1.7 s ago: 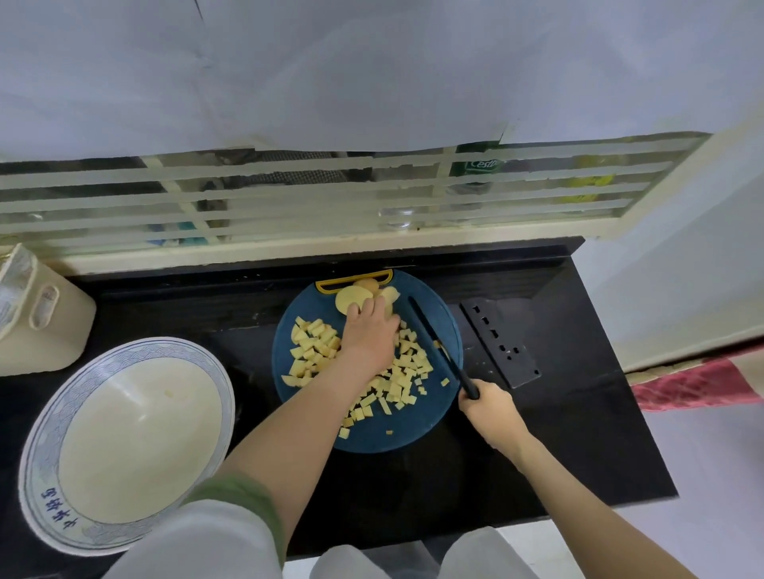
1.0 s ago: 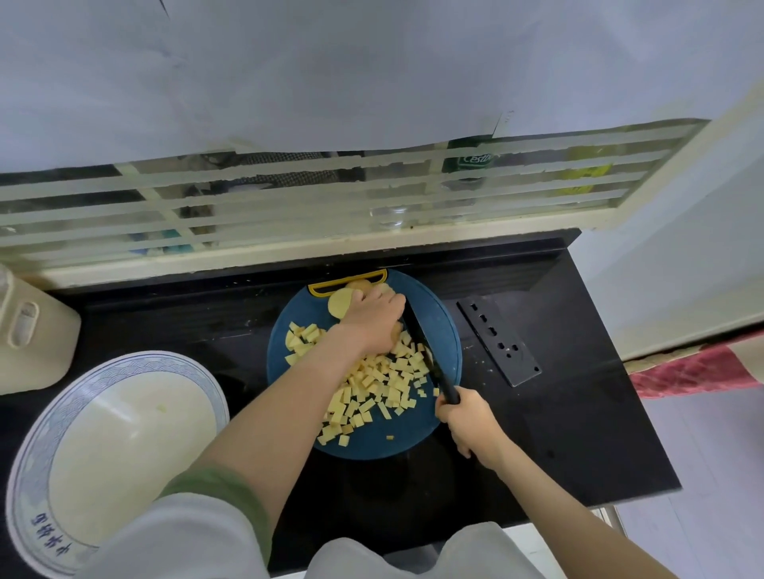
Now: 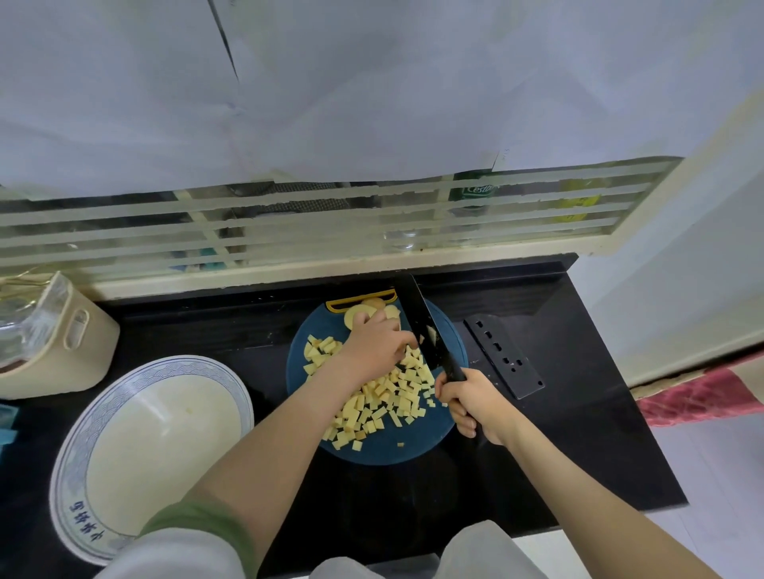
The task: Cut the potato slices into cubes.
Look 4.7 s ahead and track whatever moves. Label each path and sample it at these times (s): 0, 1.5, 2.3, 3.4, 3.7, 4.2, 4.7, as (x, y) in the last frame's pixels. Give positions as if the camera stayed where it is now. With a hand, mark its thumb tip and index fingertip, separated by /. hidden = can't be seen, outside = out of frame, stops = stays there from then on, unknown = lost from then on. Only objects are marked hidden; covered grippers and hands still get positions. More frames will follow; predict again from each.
black kitchen knife: (433, 344) (481, 353) (475, 352) (456, 352) (453, 346) (452, 351) (449, 341)
brown skin-on potato slice: hidden (413, 334) (446, 355) (434, 350) stops
left hand: (403, 343)/(419, 337) (410, 318)/(410, 313) (451, 357)/(434, 327) (430, 348)/(421, 337) (427, 348)/(422, 346) (425, 349)/(423, 343) (422, 344)/(424, 341)
right hand: (446, 400)/(440, 396) (481, 402)/(474, 399) (481, 398)/(471, 394) (464, 389)/(457, 396) (462, 384)/(456, 392) (458, 386)/(452, 393) (453, 376)/(449, 383)

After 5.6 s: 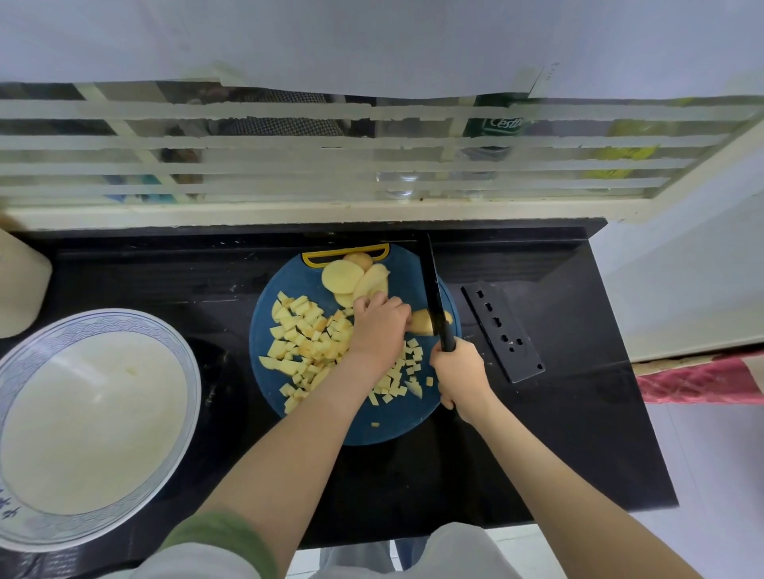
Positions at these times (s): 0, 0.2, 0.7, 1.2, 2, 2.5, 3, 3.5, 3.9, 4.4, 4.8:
black kitchen knife: (438, 308) (431, 317) (427, 312) (444, 316) (428, 318) (466, 306) (483, 307) (463, 325) (451, 328) (472, 318) (461, 323)
brown skin-on potato slice: (420, 321) (421, 320) (420, 321) (420, 319) (423, 318) (439, 318) (447, 320) (433, 318) stops
left hand: (400, 315)/(408, 318) (393, 316)/(408, 315) (395, 318)/(410, 315) (415, 312)/(407, 306) (397, 308)/(408, 310) (446, 319)/(424, 288) (439, 320)/(441, 295) (429, 316)/(421, 295) (427, 316)/(421, 297) (435, 309)/(435, 298) (427, 295)/(425, 289)
right hand: (437, 349)/(434, 358) (436, 359)/(431, 371) (437, 355)/(432, 365) (445, 363)/(445, 369) (438, 361)/(433, 369) (465, 362)/(461, 361) (481, 355)/(476, 358) (468, 365)/(462, 373) (448, 373)/(444, 377) (464, 365)/(460, 367) (457, 364)/(454, 367)

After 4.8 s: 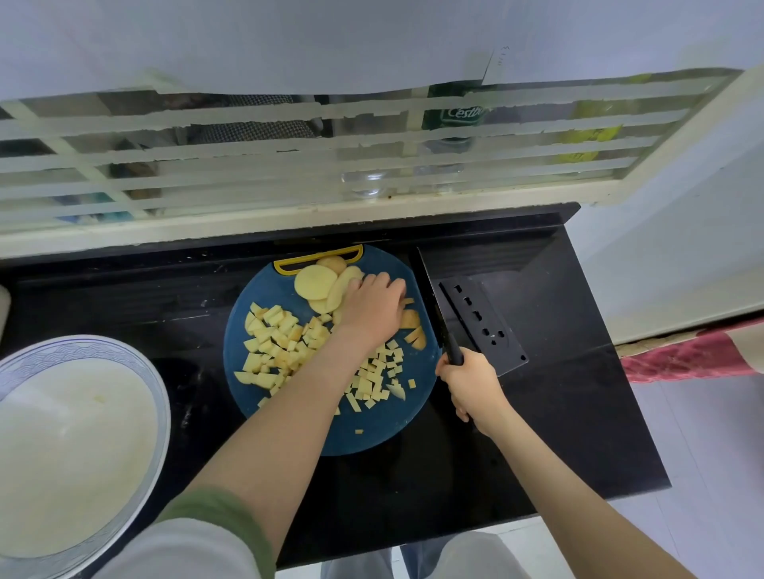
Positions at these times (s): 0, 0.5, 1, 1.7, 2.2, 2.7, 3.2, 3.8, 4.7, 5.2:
black kitchen knife: (441, 320) (443, 319) (440, 316) (442, 309) (431, 314) (436, 313) (420, 327) (417, 326) stops
left hand: (404, 294)/(402, 288) (428, 335)/(401, 293) (404, 330)/(378, 297) (396, 308)/(378, 294) (382, 277)/(377, 274) (407, 310)/(410, 293) (403, 321)/(401, 303) (402, 319)/(401, 305) (388, 318)/(389, 295) (385, 329)/(395, 317)
right hand: (439, 363)/(436, 366) (443, 369)/(433, 362) (441, 365)/(432, 359) (444, 358)/(435, 354) (434, 358)/(433, 364) (434, 357)/(429, 360) (428, 375)/(418, 379) (422, 380)/(420, 377) (427, 374)/(417, 381) (427, 383)/(420, 382)

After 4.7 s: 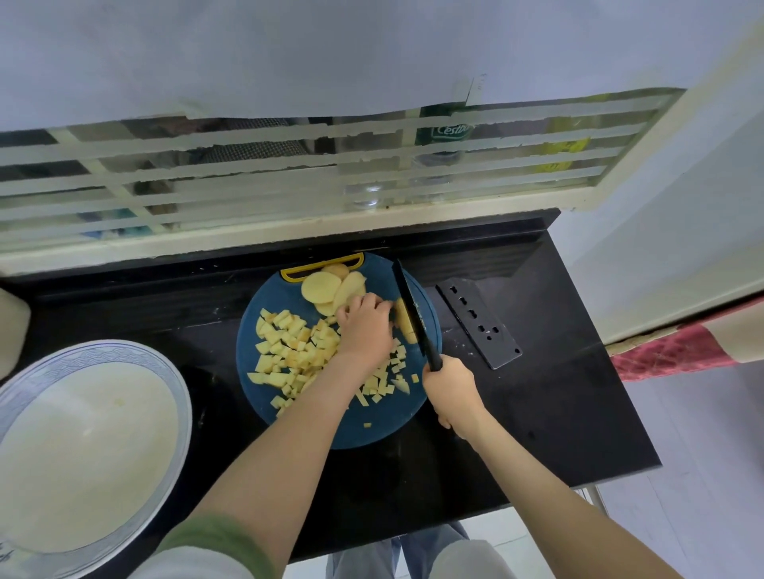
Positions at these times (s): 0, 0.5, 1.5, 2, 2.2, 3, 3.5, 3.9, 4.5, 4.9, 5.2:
black kitchen knife: (419, 325) (414, 327) (422, 326) (427, 311) (419, 320) (420, 334) (427, 334) (414, 313) (416, 290) (437, 272) (429, 279)
narrow potato slice: (349, 288) (349, 288) (349, 288) (349, 288) (349, 288) (349, 288) (349, 288) (349, 288) (358, 280) (410, 286) (399, 296)
left hand: (391, 318)/(391, 297) (388, 328)/(396, 317) (392, 337)/(394, 315) (380, 335)/(404, 314) (391, 351)/(414, 331) (347, 328)/(356, 311) (339, 318)/(337, 302) (337, 301)/(317, 293) (344, 289)/(339, 274) (393, 276)/(391, 282) (372, 298)/(373, 287)
right hand: (429, 368)/(420, 375) (429, 377)/(423, 376) (438, 373)/(432, 379) (439, 354)/(433, 362) (432, 377)/(427, 375) (444, 370)/(440, 382) (456, 381)/(454, 392) (438, 353)/(434, 363) (434, 330)/(432, 339) (446, 318)/(443, 325) (443, 329)/(440, 334)

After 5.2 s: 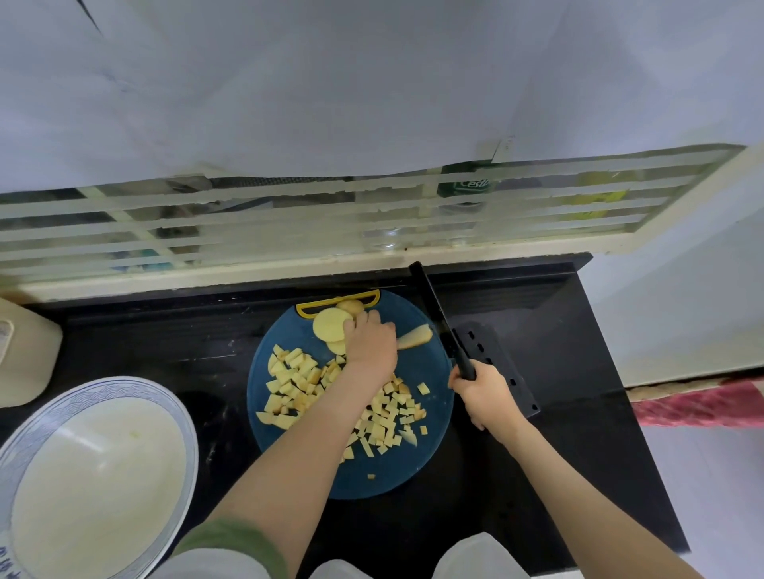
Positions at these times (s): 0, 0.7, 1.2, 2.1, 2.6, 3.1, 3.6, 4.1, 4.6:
black kitchen knife: (444, 326) (428, 346) (425, 338) (430, 349) (445, 346) (450, 352) (424, 380) (425, 382) (434, 357)
narrow potato slice: (413, 338) (414, 337) (413, 337) (410, 339) (417, 336) (427, 359) hidden hidden hidden
left hand: (385, 339)/(387, 326) (395, 336)/(399, 323) (391, 352)/(401, 340) (384, 360)/(395, 346) (402, 344)/(411, 319) (419, 384)/(423, 380) (372, 344)/(346, 332) (375, 346)/(337, 328) (353, 351)/(345, 334)
right hand: (456, 380)/(452, 386) (443, 386)/(440, 395) (440, 379)/(437, 391) (447, 392)/(446, 407) (461, 390)/(455, 400) (466, 396)/(460, 406) (448, 417)/(445, 431) (453, 426)/(451, 434) (454, 408)/(448, 415)

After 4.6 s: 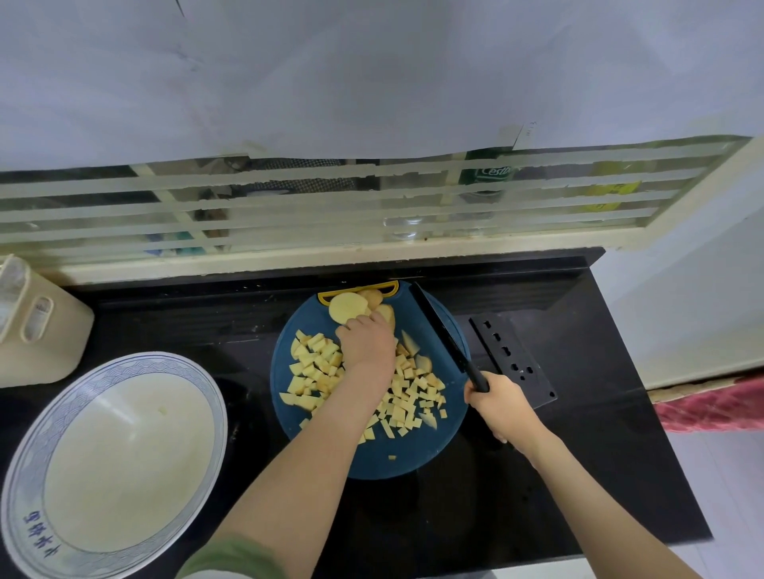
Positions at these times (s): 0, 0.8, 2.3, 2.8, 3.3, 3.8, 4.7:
black kitchen knife: (452, 343) (471, 335) (483, 332) (491, 330) (480, 337) (451, 343) (443, 343)
long oval potato slice: (384, 318) (432, 321) (447, 345) (459, 345) (440, 340) (433, 336) (434, 336)
left hand: (374, 336)/(366, 320) (399, 309)/(412, 319) (410, 315)/(411, 309) (455, 352)/(448, 319) (435, 339)/(441, 310) (425, 327)/(408, 339) (408, 344)/(410, 340)
right hand: (473, 391)/(467, 398) (480, 382)/(475, 391) (488, 376)/(483, 385) (493, 373)/(489, 382) (478, 379)/(474, 384) (455, 392)/(452, 398) (457, 390)/(451, 393)

